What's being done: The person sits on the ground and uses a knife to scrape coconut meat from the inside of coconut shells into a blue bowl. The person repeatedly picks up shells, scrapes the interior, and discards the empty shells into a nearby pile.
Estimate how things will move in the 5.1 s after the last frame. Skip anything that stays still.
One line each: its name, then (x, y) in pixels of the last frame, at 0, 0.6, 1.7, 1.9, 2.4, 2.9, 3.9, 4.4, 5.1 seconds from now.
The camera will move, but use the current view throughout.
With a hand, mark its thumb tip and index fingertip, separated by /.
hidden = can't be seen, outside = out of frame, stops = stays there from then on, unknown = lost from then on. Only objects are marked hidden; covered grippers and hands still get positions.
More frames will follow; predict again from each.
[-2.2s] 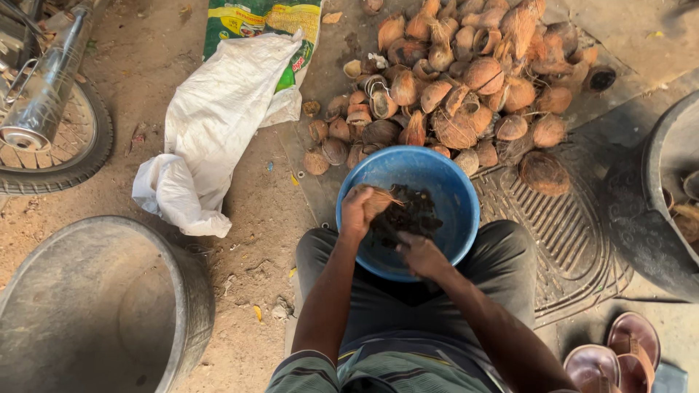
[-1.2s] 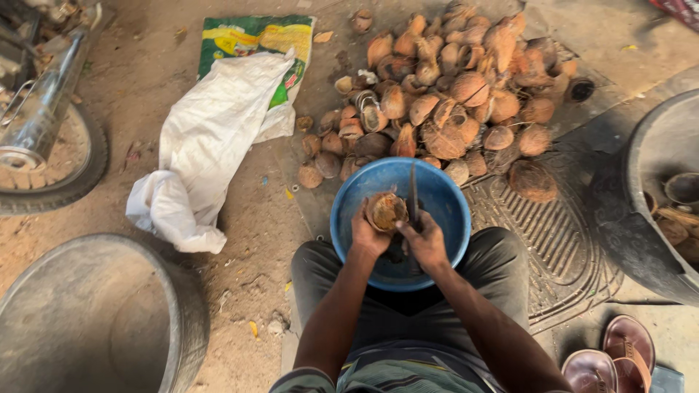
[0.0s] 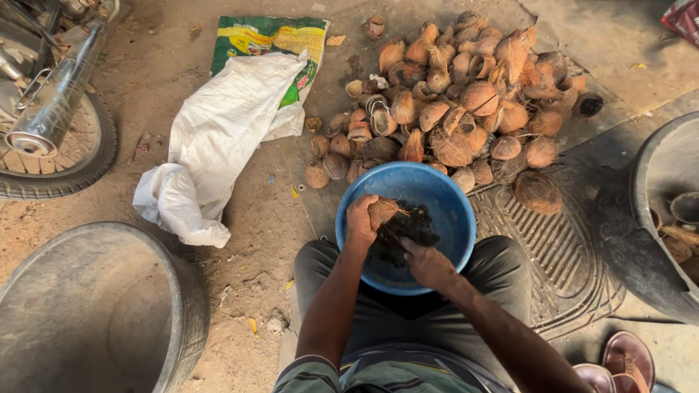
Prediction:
dark-handled knife: (400, 240) (403, 245) (391, 238) (405, 224) (398, 225) (398, 232) (402, 231) (429, 242) outside
brown fibrous coconut shell: (381, 212) (379, 219) (365, 214) (367, 218) (370, 218) (370, 220) (373, 213) (377, 213) (671, 185)
left hand: (372, 195)/(373, 195) (370, 198)/(373, 199) (354, 194)/(362, 198) (352, 196)/(364, 199) (360, 196)/(365, 199) (363, 199)/(365, 202) (376, 203)/(369, 193) (374, 198)/(370, 194) (384, 227)/(394, 224)
right hand: (407, 254)/(402, 236) (405, 257)/(399, 241) (413, 250)/(399, 228) (418, 247)/(411, 227) (417, 242)/(406, 222) (408, 247)/(400, 232) (410, 248)/(404, 230) (419, 250)/(422, 237) (662, 213)/(655, 215)

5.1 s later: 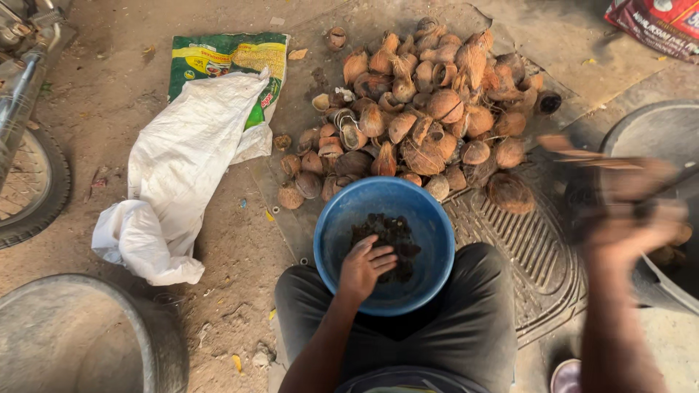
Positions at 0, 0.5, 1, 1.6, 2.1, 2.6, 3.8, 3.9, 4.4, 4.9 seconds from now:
dark-handled knife: (661, 194) (448, 151) (431, 168) (377, 269) (373, 270) (376, 272) (368, 272) stops
left hand: (363, 244)/(373, 238) (369, 257)/(361, 248) (359, 245)/(366, 244) (322, 225)/(343, 222) (342, 227)/(351, 223) (348, 226)/(352, 227) (338, 222)/(353, 219) (339, 222)/(354, 219) (339, 222)/(352, 218) (344, 219)/(362, 220)
right hand: (626, 206)/(620, 207) (434, 162)/(441, 165) (415, 168)/(426, 169) (398, 289)/(388, 264) (401, 295)/(385, 268) (373, 281)/(369, 261) (384, 290)/(375, 270) (381, 290)/(373, 269) (375, 284)/(368, 266) (389, 288)/(378, 266)

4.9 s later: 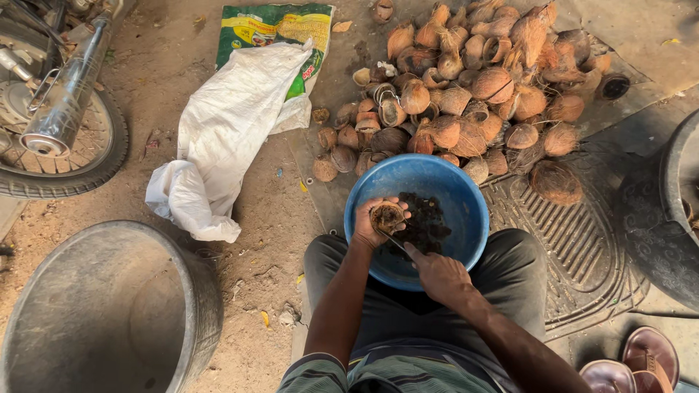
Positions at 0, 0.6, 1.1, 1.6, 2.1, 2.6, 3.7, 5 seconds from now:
left hand: (378, 196)/(396, 197) (377, 203)/(389, 201) (378, 202)/(392, 202) (376, 200)/(387, 200) (373, 202)/(383, 200) (374, 203)/(386, 201) (374, 201)/(388, 199) (373, 201)/(382, 200)
right hand: (417, 267)/(408, 244) (408, 263)/(406, 245) (411, 269)/(403, 249) (397, 264)/(395, 244) (410, 262)/(409, 241) (403, 269)/(399, 246) (408, 271)/(405, 250) (404, 257)/(403, 240)

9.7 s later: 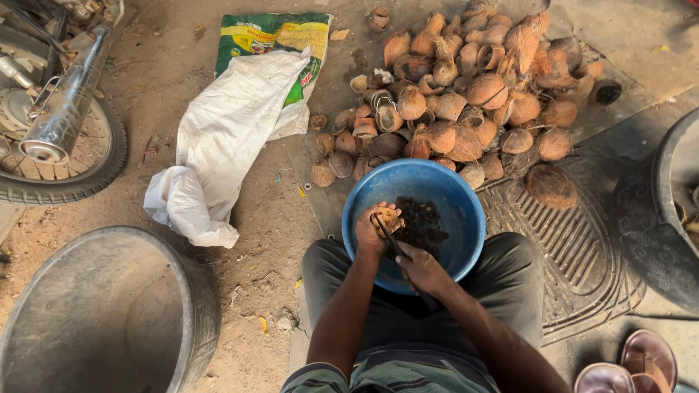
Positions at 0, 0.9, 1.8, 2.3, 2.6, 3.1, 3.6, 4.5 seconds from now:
dark-handled knife: (395, 247) (397, 252) (395, 250) (398, 251) (405, 254) (468, 222) (549, 240) (427, 225)
small tan coconut shell: (386, 221) (382, 222) (382, 214) (379, 216) (382, 213) (439, 229) hidden hidden
thick brown coconut half shell: (441, 136) (441, 136) (441, 136) (441, 136) (441, 136) (441, 136) (441, 136) (396, 232)
left hand: (372, 204)/(383, 200) (372, 204)/(383, 199) (375, 201)/(386, 197) (374, 200)/(380, 198) (375, 198)/(382, 197) (396, 213)/(406, 207) (426, 147)/(426, 134) (375, 214)/(391, 213)
right hand: (398, 258)/(393, 239) (398, 258)/(396, 243) (401, 263)/(402, 247) (400, 264)/(402, 248) (406, 267)/(406, 252) (442, 236)/(445, 236) (518, 263)/(514, 256) (408, 234)/(417, 229)

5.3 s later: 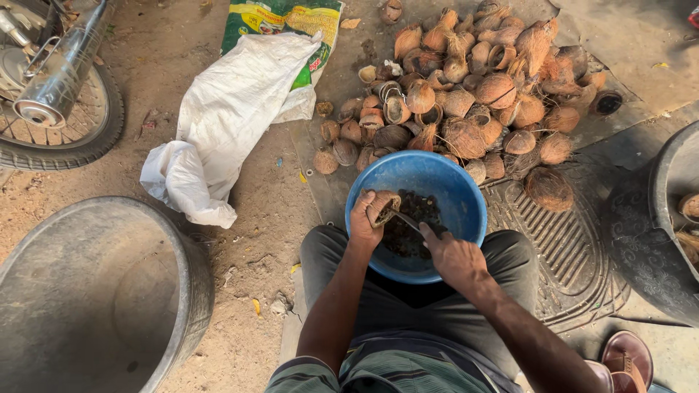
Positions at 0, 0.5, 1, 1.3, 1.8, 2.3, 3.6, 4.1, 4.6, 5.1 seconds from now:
dark-handled knife: (414, 225) (410, 230) (409, 247) (405, 251) (404, 233) (403, 234) (399, 233) (398, 232) (395, 242) (396, 233)
left hand: (372, 193)/(382, 191) (379, 194)/(379, 187) (376, 195)/(386, 194) (367, 196)/(382, 195) (358, 191)/(376, 188) (364, 192)/(378, 189) (370, 192)/(379, 188) (364, 191)/(368, 194) (376, 191)/(382, 189) (375, 188)/(369, 189)
right hand: (428, 245)/(424, 223) (411, 240)/(420, 249) (404, 249)/(411, 259) (401, 249)/(404, 263) (428, 252)/(414, 233) (430, 254)/(414, 233) (415, 251)/(408, 231) (410, 245)/(404, 227) (403, 247)/(397, 232) (405, 249)/(400, 227)

